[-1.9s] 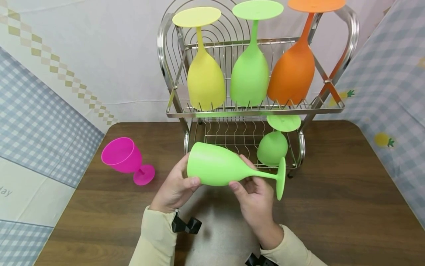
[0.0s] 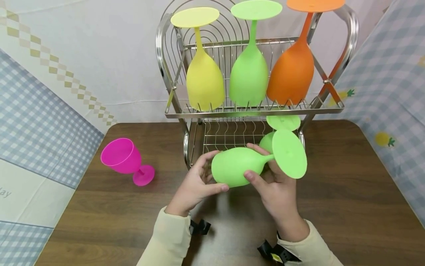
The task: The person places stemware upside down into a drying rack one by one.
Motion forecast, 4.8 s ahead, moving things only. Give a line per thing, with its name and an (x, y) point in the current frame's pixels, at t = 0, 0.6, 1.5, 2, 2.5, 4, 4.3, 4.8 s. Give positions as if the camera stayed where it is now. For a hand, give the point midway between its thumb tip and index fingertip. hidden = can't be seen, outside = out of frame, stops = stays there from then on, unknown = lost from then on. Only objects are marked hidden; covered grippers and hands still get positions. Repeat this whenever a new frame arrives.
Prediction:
green plastic goblet: (248, 164) (246, 168) (243, 171) (241, 170) (244, 168) (241, 165) (239, 158) (241, 143)
left hand: (227, 168) (236, 174) (238, 179) (237, 178) (220, 164) (189, 153) stops
right hand: (250, 159) (245, 166) (247, 166) (242, 168) (245, 166) (241, 162) (240, 154) (243, 140)

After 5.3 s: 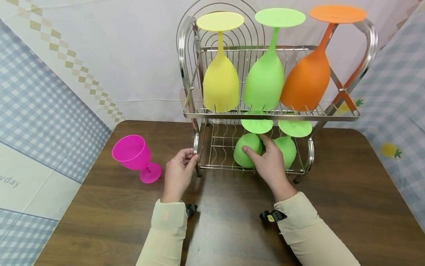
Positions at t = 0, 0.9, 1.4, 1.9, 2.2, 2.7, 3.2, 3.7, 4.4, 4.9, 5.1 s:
pink plastic goblet: (137, 159) (137, 159) (137, 159) (137, 159) (137, 159) (139, 156) (150, 158) (170, 161) (206, 159) (215, 156) (219, 156)
left hand: (199, 153) (191, 148) (176, 142) (136, 141) (126, 143) (128, 146) (140, 144) (158, 145) (183, 144) (190, 141) (193, 142)
right hand: (252, 139) (257, 145) (265, 157) (271, 160) (271, 160) (268, 161) (270, 161) (272, 161) (269, 162) (256, 172) (255, 172)

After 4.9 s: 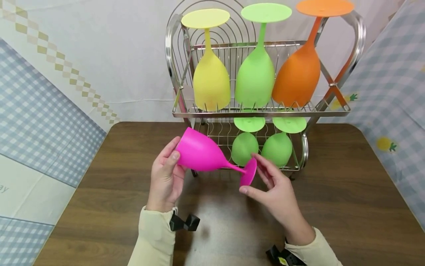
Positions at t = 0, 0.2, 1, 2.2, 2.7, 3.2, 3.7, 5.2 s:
pink plastic goblet: (209, 155) (212, 155) (244, 170) (259, 178) (258, 178) (262, 177) (263, 176) (229, 167)
left hand: (182, 142) (185, 142) (218, 168) (235, 184) (236, 184) (235, 179) (189, 147) (194, 153)
right hand: (249, 170) (249, 171) (289, 161) (276, 161) (267, 167) (274, 164) (276, 163) (231, 165)

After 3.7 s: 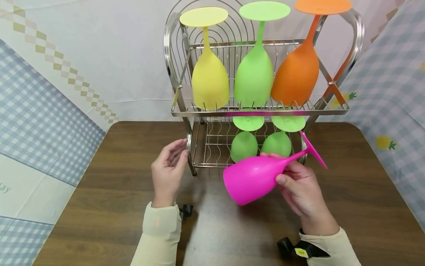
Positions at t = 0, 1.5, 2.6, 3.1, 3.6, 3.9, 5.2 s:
pink plastic goblet: (262, 175) (228, 167) (222, 162) (222, 159) (221, 157) (221, 155) (213, 152)
right hand: (275, 162) (230, 164) (222, 161) (221, 158) (220, 156) (220, 154) (213, 146)

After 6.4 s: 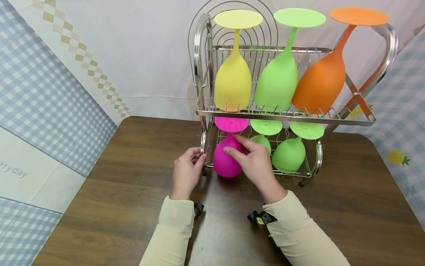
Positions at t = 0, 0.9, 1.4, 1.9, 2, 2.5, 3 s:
right hand: (229, 141) (230, 135) (231, 133) (228, 133) (228, 134) (225, 136) (225, 137)

